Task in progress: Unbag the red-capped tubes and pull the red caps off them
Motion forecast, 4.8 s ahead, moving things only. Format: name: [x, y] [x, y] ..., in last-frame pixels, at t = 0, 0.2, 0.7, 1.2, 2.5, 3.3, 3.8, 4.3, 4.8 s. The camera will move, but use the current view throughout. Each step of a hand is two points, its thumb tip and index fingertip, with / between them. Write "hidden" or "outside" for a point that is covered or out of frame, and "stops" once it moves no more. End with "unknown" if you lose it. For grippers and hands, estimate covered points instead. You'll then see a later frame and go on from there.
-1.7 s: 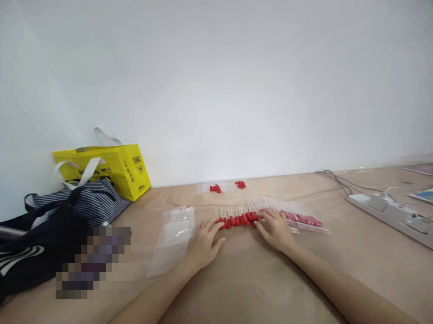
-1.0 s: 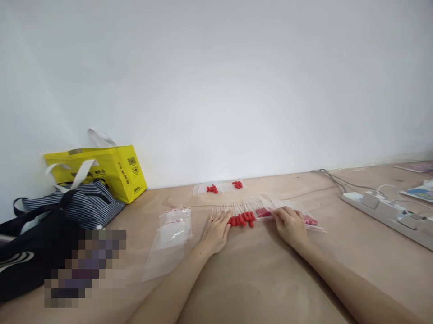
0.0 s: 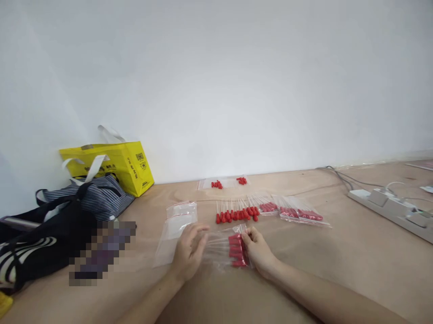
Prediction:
clear zip bag: [221, 250] [227, 254] [229, 264] [229, 265] [225, 266] [225, 267] [226, 258] [227, 252] [225, 251]
left hand: [205, 235]/[210, 232] [228, 260]/[233, 240] [235, 248]/[245, 239] [236, 260]/[244, 245] [228, 243]/[234, 251] [228, 245]/[233, 254] [224, 276]/[228, 245] [226, 262]/[229, 239] [220, 262]/[226, 240]
right hand: [237, 230]/[243, 238] [230, 239]/[236, 242] [232, 250]/[239, 233] [230, 251]/[241, 235] [242, 253]/[234, 248] [239, 258]/[239, 261] [242, 254]/[232, 253] [235, 263]/[237, 251] [237, 257]/[232, 250]

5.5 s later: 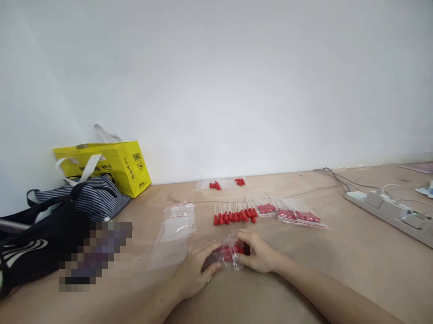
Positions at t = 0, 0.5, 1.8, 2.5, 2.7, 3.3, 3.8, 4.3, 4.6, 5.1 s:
clear zip bag: [222, 257] [221, 255] [222, 255] [216, 265] [215, 264] [213, 264] [222, 262] stops
bunch of red-capped tubes: [233, 249] [254, 208] [228, 221] [228, 221] [225, 215] [211, 215] stops
bunch of red-capped tubes: hidden hidden hidden hidden hidden hidden [226, 254] [231, 250] [253, 213] [231, 210]
left hand: [219, 264]/[224, 247] [218, 266]/[224, 246] [216, 267]/[220, 245] [229, 207]/[226, 211] [222, 200]/[222, 207] [211, 205]/[207, 212] [217, 264]/[219, 243] [217, 263]/[221, 243] [215, 265]/[219, 244] [215, 266]/[218, 245]
right hand: [237, 258]/[234, 254] [260, 209]/[263, 207] [241, 251]/[240, 254] [229, 266]/[236, 256] [229, 265]/[234, 256] [231, 266]/[235, 259] [235, 269]/[233, 256] [240, 255]/[243, 247] [263, 210]/[265, 207] [233, 210]/[227, 209]

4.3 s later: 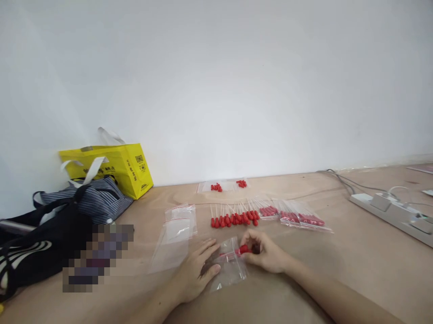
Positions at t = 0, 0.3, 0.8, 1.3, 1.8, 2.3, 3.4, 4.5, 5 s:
clear zip bag: [225, 266] [225, 267] [224, 267] [220, 267] [220, 267] [220, 267] [235, 272] [245, 266] [239, 261]
bunch of red-capped tubes: [233, 253] [255, 215] [233, 212] [230, 213] [232, 215] stops
red-capped tube: hidden [221, 256] [221, 255] [220, 253] [220, 253] [220, 253] [227, 263] [228, 268] [197, 217]
left hand: [219, 266]/[222, 246] [217, 268]/[221, 247] [217, 269]/[220, 248] [212, 255]/[217, 241] [208, 243]/[210, 229] [233, 228]/[235, 217] [238, 234]/[235, 241] [220, 268]/[220, 266] [198, 221]/[196, 224]
right hand: [243, 258]/[245, 250] [266, 212]/[268, 209] [235, 212]/[229, 211] [229, 213]/[229, 215] [226, 216]/[228, 217] [239, 220]/[236, 219] [253, 236]/[252, 239] [252, 247]/[250, 251] [252, 247]/[251, 251]

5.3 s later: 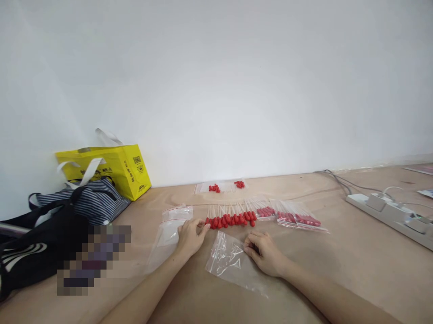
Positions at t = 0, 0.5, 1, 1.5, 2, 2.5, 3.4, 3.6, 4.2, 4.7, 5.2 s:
clear zip bag: [235, 264] [199, 249] [178, 237] [177, 233] [170, 244] stops
clear zip bag: [292, 214] [292, 214] [292, 214] [289, 210] [245, 267] [232, 284] [243, 286] [244, 288] [247, 289] [250, 293] [250, 295]
left hand: [207, 226]/[205, 228] [186, 228]/[183, 216] [182, 228]/[174, 217] [175, 229]/[175, 220] [198, 235]/[203, 230] [225, 252]/[221, 240] [228, 256]/[220, 263] [230, 258]/[221, 264] [230, 261]/[222, 268] stops
right hand: [248, 248]/[248, 253] [243, 252]/[240, 250] [262, 227]/[258, 226] [284, 220]/[279, 220] [251, 220]/[250, 228] [229, 244]/[230, 243] [228, 249]/[224, 246] [228, 250]/[224, 250] [230, 250]/[225, 249] [228, 261]/[229, 259] [230, 263]/[232, 264]

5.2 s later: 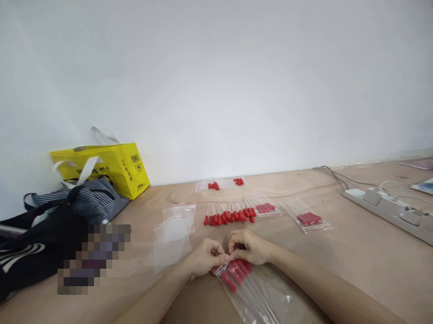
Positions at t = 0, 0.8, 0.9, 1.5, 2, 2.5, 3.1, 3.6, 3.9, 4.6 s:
clear zip bag: [251, 288] [247, 288] [247, 288] [247, 287] [240, 278] [235, 260] [235, 257] stops
bunch of red-capped tubes: hidden hidden hidden hidden hidden hidden hidden hidden [229, 262] [221, 258]
left hand: [233, 258]/[222, 263] [231, 251]/[220, 256] [232, 255]/[222, 261] [232, 255]/[222, 263] [227, 248]/[219, 257] [222, 260]/[223, 257] [218, 260]/[221, 238] [219, 256]/[223, 258] [223, 269]/[227, 261] [218, 260]/[223, 260]
right hand: [231, 258]/[232, 259] [228, 254]/[229, 255] [228, 252]/[228, 254] [228, 256]/[229, 255] [230, 246]/[229, 242] [246, 256]/[239, 256] [246, 251]/[237, 250] [245, 248]/[238, 248] [244, 247]/[239, 248] [247, 258]/[239, 251]

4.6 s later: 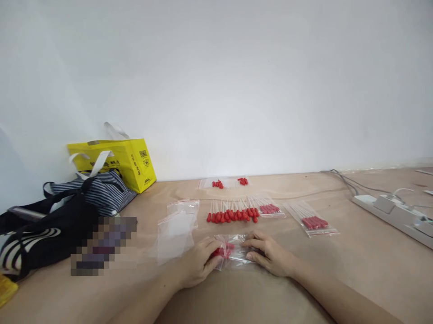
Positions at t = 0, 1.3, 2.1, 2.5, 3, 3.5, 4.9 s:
bunch of red-capped tubes: [223, 254] [204, 207] [204, 213] stops
bunch of red-capped tubes: hidden [233, 247] [234, 247] [230, 254] [213, 257] [185, 260] [200, 212]
left hand: [219, 256]/[224, 256] [206, 212]/[203, 211] [211, 240]/[212, 244] [226, 261]/[232, 244] [205, 264]/[209, 261] [185, 267]/[178, 273] [204, 219]/[204, 225]

